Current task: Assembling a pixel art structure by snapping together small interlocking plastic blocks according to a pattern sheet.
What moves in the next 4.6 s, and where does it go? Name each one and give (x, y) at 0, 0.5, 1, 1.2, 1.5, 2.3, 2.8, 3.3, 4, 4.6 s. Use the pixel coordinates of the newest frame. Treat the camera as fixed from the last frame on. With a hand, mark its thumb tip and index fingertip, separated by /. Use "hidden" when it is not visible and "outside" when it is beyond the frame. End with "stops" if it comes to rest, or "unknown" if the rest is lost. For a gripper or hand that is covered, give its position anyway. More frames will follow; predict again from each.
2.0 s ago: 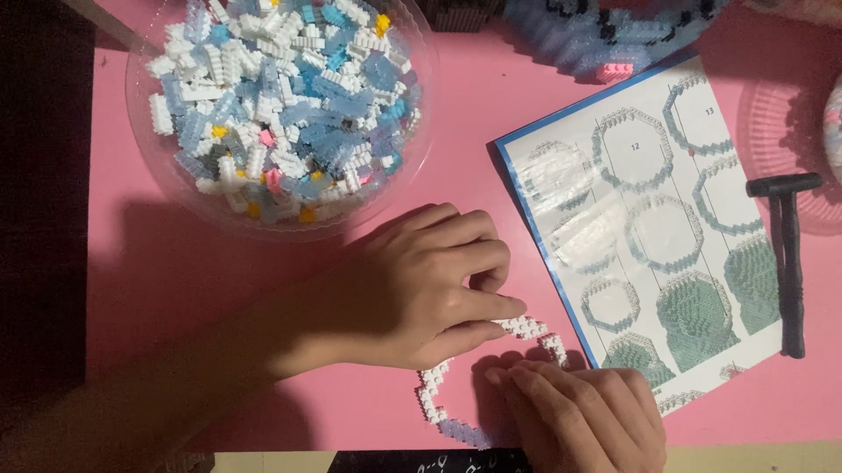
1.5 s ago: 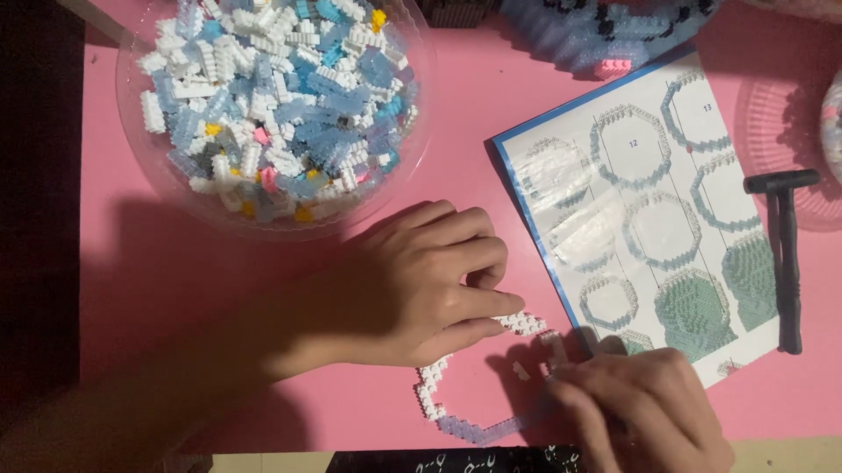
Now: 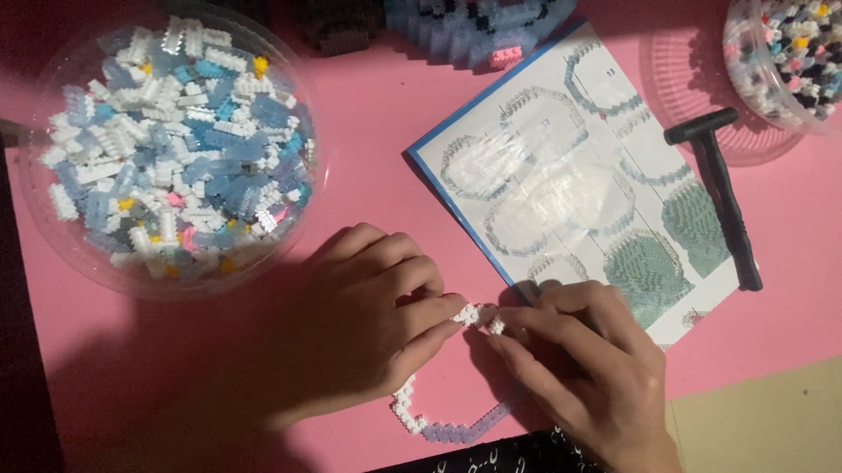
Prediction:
small white block: (496, 327) (494, 317) (491, 318) (492, 319) (494, 318) (490, 321) hidden hidden (479, 323) (499, 324)
left hand: (453, 330)/(445, 312) (459, 319)/(440, 316) (460, 315)/(432, 319) (457, 313)/(430, 318) (456, 313)/(430, 318) (459, 309)/(426, 326) (442, 325)/(430, 332) (449, 324)/(426, 339) (452, 322)/(426, 337) (461, 319)/(425, 334)
right hand: (488, 334)/(497, 318) (493, 327)/(503, 309) (488, 328)/(503, 310) (488, 327)/(502, 311) (486, 331)/(500, 311) (498, 314)/(502, 314) (534, 321)/(512, 315) (501, 333)/(493, 308) (477, 321)/(484, 309) (493, 335)/(508, 317)

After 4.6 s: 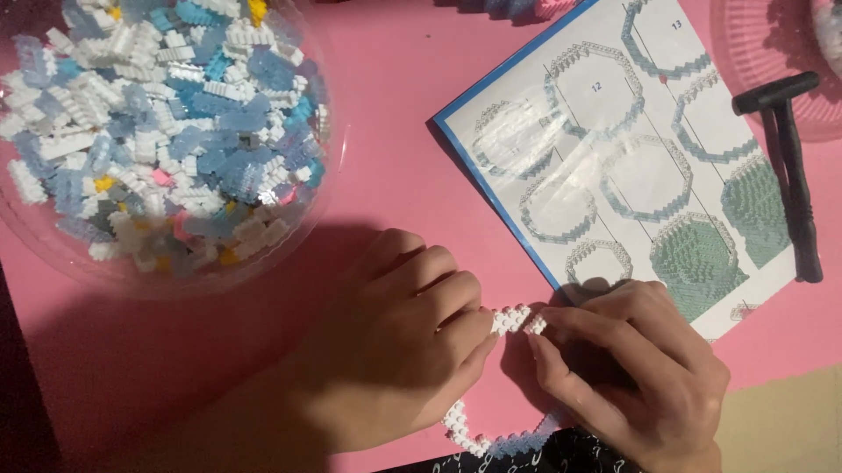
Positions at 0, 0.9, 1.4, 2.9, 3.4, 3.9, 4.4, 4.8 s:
white and pale blue block ring: (516, 382) (519, 372) (517, 371) (523, 370) (521, 362) (516, 359) stops
small white block: (537, 325) (530, 316) (529, 316) (527, 315) (532, 305) (525, 305) stops
left hand: (496, 321)/(457, 337) (502, 312)/(472, 327) (494, 308)/(468, 325) (507, 309)/(472, 321) (502, 302)/(475, 313) stops
right hand: (533, 338)/(549, 318) (523, 311)/(541, 310) (520, 324)/(539, 311) (526, 325)/(542, 304) (530, 311)/(544, 299) (522, 312)/(539, 300) stops

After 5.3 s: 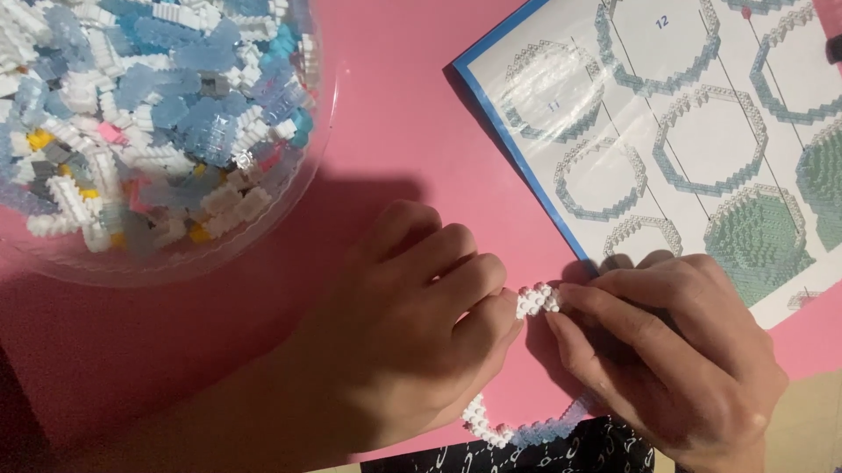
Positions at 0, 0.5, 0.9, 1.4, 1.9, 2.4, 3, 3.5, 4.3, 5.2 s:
left hand: (517, 294)/(488, 315) (514, 288)/(487, 313) (518, 289)/(489, 314) (525, 297)/(486, 317) (525, 301)/(476, 321) (518, 300)/(471, 323) (504, 287)/(460, 330) (488, 293)/(464, 332) (487, 318)/(467, 336) (506, 292)/(476, 326)
right hand: (545, 307)/(564, 293) (544, 308)/(564, 293) (543, 308)/(564, 296) (547, 316)/(567, 300) (545, 308)/(566, 295) (541, 303)/(559, 297) (535, 307)/(559, 297) (565, 320)/(561, 288) (583, 309)/(576, 299) (550, 302)/(566, 285)

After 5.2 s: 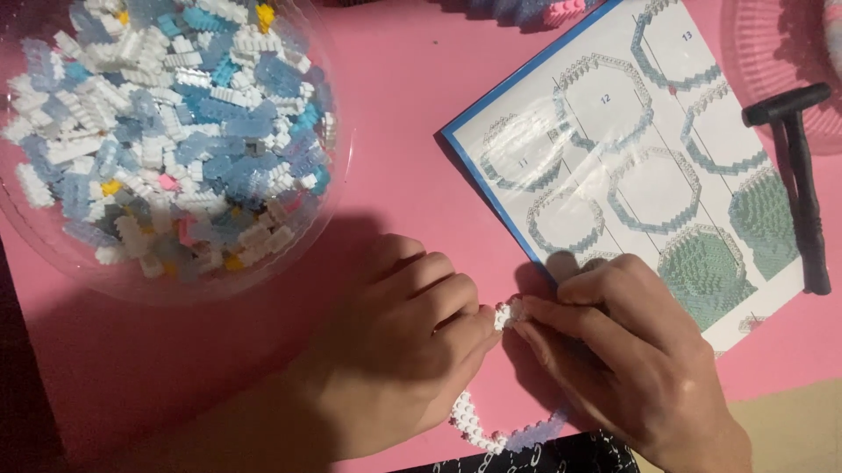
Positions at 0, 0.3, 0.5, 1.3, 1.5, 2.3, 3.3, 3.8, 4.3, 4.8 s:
small black plastic hammer: (800, 176) (800, 176) (800, 176) (779, 211) (781, 209) (648, 356) (619, 333) (691, 269) (670, 259) (670, 259)
white and pale blue block ring: (516, 378) (512, 381) (512, 377) (510, 397) (510, 397) (509, 392) (499, 373) (500, 375) (501, 370) (491, 365)
small white block: (516, 313) (514, 315) (540, 312) stops
left hand: (485, 311)/(460, 341) (482, 317)/(458, 343) (479, 320)/(461, 335) (535, 391)/(543, 308) (520, 415)/(544, 298) (514, 374)/(540, 293) (506, 355)/(531, 277) (506, 354)/(530, 282) (506, 349)/(534, 284) (500, 345)/(531, 278)
right hand: (522, 320)/(534, 305) (523, 333)/(527, 305) (626, 329)/(649, 275) (792, 290)/(822, 304) (780, 274)/(820, 287) (680, 391)/(642, 394) (675, 366)/(655, 381) (758, 344)/(720, 339) (517, 325)/(552, 296) (529, 311)/(550, 298)

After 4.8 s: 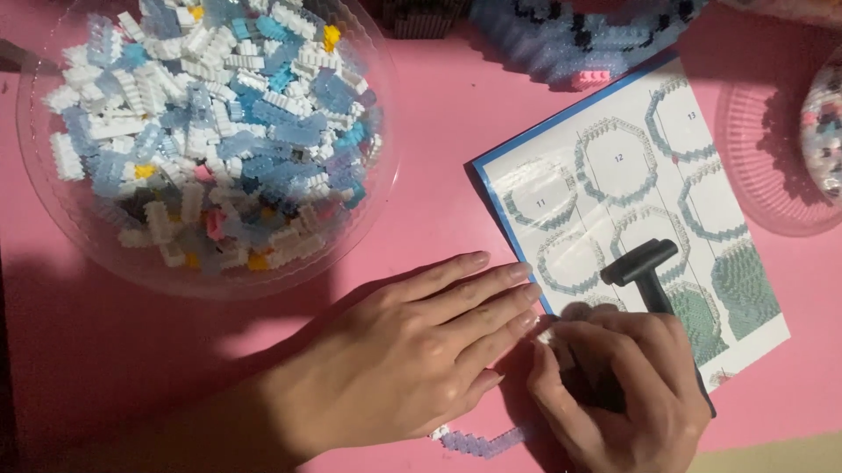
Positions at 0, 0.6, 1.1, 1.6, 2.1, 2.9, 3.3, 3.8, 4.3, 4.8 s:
white and pale blue block ring: (500, 386) (516, 377) (529, 373) (532, 381) (536, 385) (527, 377) stops
small white block: (545, 338) (532, 329) (515, 355) (499, 381) (517, 349) stops
left hand: (505, 368)/(541, 308) (511, 366)/(541, 313) (531, 354)/(543, 301) (512, 334)/(511, 316) (517, 334)/(505, 324) (520, 322)/(493, 332) (520, 326)/(492, 334) (515, 328)/(494, 332) (514, 321)/(491, 331) (514, 316)/(486, 335)
right hand: (532, 339)/(553, 329) (528, 335)/(550, 322) (533, 380)/(549, 383) (489, 396)/(522, 365) (532, 358)/(541, 328) (517, 338)/(539, 335) (499, 352)/(538, 328) (517, 343)/(534, 327) stops

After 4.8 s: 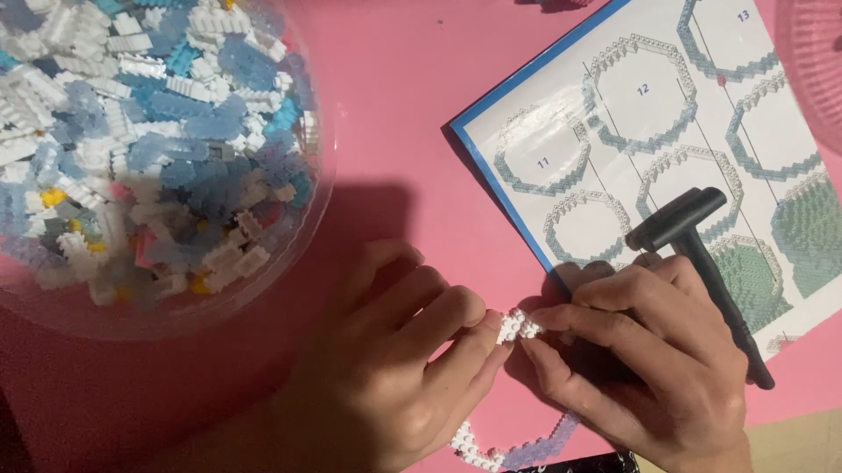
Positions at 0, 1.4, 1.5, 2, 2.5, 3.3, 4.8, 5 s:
white and pale blue block ring: (525, 392) (522, 390) (521, 390) (518, 389) (515, 387) stops
left hand: (511, 313)/(478, 340) (508, 310)/(474, 339) (508, 311)/(474, 340) (506, 312)/(470, 340) (496, 306)/(460, 342) (497, 309)/(463, 334) (493, 309)/(452, 345) (494, 310)/(456, 340)
right hand: (523, 334)/(541, 314) (517, 341)/(538, 314) (518, 340)/(539, 313) (516, 338)/(540, 314) (519, 335)/(540, 311) (516, 332)/(535, 310) (504, 326)/(529, 311) (502, 333)/(530, 311)

